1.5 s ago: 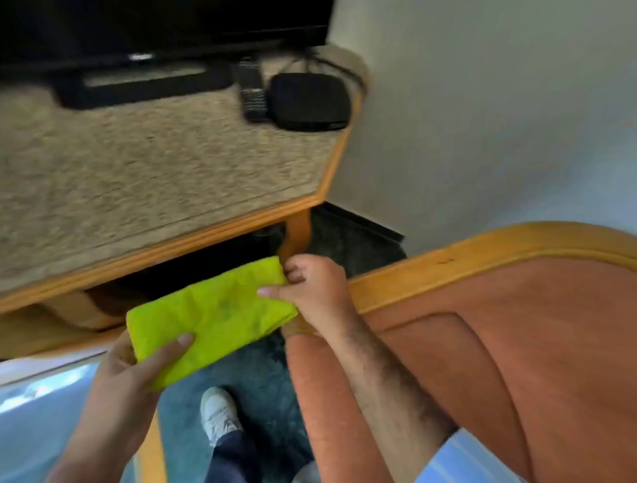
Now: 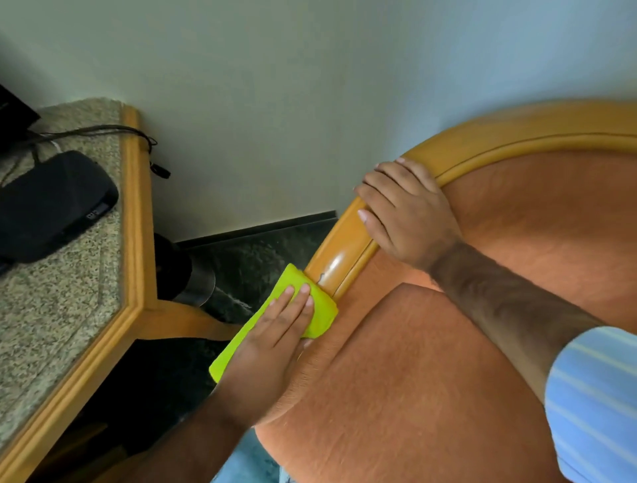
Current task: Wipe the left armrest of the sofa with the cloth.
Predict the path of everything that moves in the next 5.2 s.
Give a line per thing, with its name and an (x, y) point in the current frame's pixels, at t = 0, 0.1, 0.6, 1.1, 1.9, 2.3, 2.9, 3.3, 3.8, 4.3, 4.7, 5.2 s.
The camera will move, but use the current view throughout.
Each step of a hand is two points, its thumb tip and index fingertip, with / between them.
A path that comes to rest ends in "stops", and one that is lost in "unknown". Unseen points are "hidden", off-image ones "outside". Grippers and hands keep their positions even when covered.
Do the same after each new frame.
yellow-green folded cloth: (274, 325) (306, 283) (293, 297) (315, 287) (270, 339) (281, 320) (265, 334) (287, 313) (308, 281) (309, 275) (272, 331) (266, 337)
left hand: (315, 331)/(314, 291) (339, 297)/(337, 260) (313, 301)/(327, 270) (341, 290)/(352, 266) (323, 374)/(305, 313) (328, 350)/(315, 300) (310, 352)/(303, 309) (330, 334)/(323, 293) (348, 307)/(336, 262) (355, 291)/(339, 246) (313, 342)/(307, 302) (309, 352)/(302, 310)

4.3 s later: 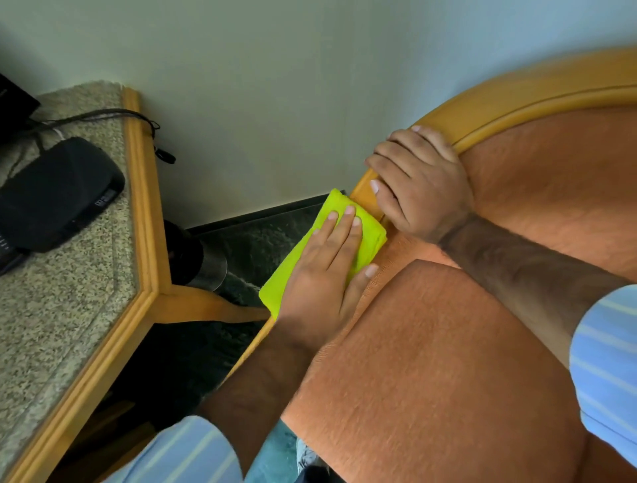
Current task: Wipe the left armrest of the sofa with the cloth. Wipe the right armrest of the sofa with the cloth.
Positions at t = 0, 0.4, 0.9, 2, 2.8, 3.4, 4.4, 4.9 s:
yellow-green folded cloth: (321, 254) (286, 311) (281, 317) (299, 297) (341, 302) outside outside outside
left hand: (368, 269)/(350, 224) (328, 321)/(320, 281) (324, 331)/(316, 290) (345, 305)/(334, 264) (300, 314)/(300, 312) outside outside outside
right hand: (377, 175)/(375, 157) (378, 174)/(377, 158) (377, 175)/(376, 157) (377, 173)/(372, 161) (373, 273)/(389, 270) outside outside outside

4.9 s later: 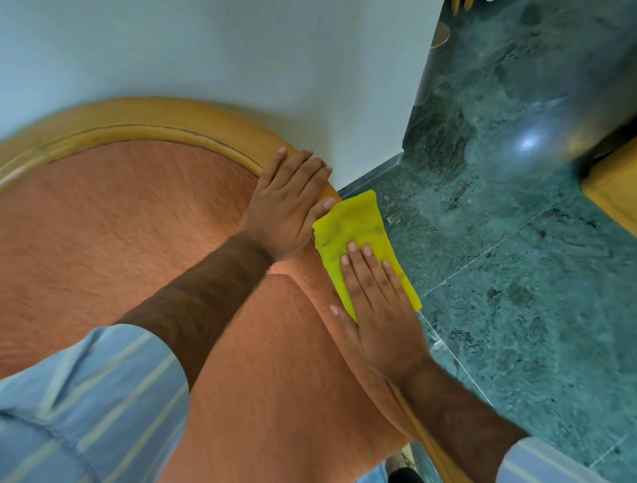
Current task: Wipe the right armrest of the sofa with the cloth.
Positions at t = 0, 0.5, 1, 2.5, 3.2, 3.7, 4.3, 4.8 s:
yellow-green folded cloth: (364, 257) (370, 282) (390, 317) (372, 265) (382, 294) (400, 326) (379, 307) (359, 252)
left hand: (327, 197)/(321, 171) (330, 199)/(322, 169) (330, 198)/(321, 167) (340, 209)/(322, 168) (341, 211)/(323, 168) stops
right hand: (339, 305)/(353, 260) (339, 325)/(353, 276) (345, 347)/(368, 298) (355, 293)/(353, 262) (338, 323)/(359, 277) (361, 368)/(377, 318) (342, 349)/(360, 299) (336, 301)/(350, 255)

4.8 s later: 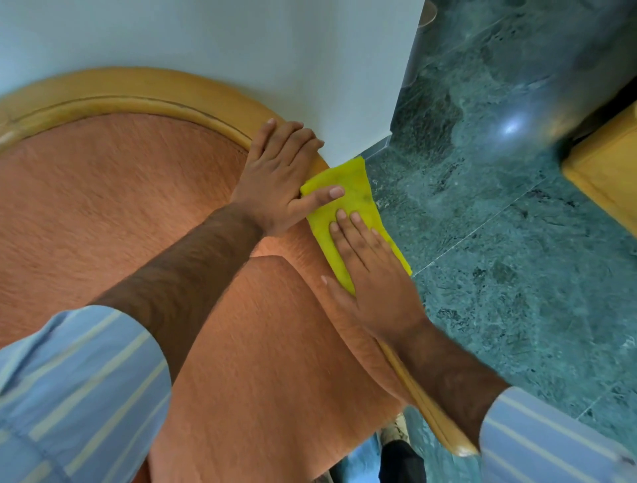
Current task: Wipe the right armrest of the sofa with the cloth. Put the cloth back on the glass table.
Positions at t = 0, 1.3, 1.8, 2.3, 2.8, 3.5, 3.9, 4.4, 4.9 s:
yellow-green folded cloth: (353, 226) (362, 242) (392, 293) (351, 212) (399, 300) (371, 257) (371, 263) (365, 243) outside
left hand: (337, 186)/(314, 145) (340, 187)/(314, 142) (341, 183)/(315, 142) (339, 183)/(315, 143) (342, 182)/(316, 143) (347, 187)/(318, 142) (348, 217)/(318, 213) (303, 228)/(295, 232) outside
right hand: (331, 276)/(344, 230) (329, 283)/(344, 233) (360, 338)/(371, 284) (318, 252)/(340, 200) (357, 335)/(371, 283) (341, 305)/(356, 251) (383, 262)/(411, 232) (408, 261)/(406, 257) (51, 421)/(87, 381)

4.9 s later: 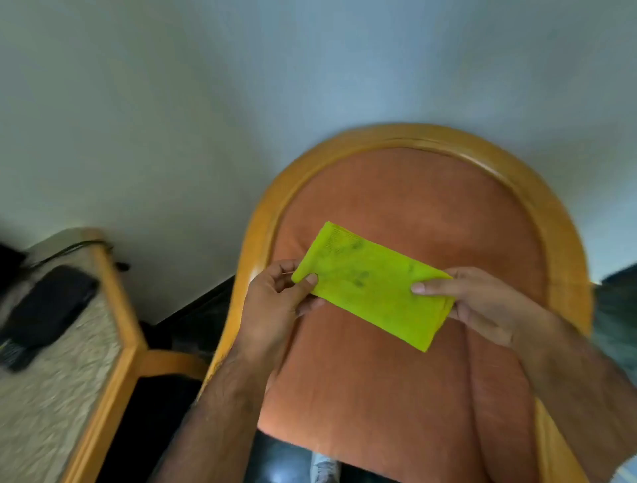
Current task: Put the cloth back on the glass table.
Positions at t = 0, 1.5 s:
yellow-green folded cloth: (373, 285) outside
left hand: (313, 280)/(311, 271) outside
right hand: (417, 294)/(404, 287) outside

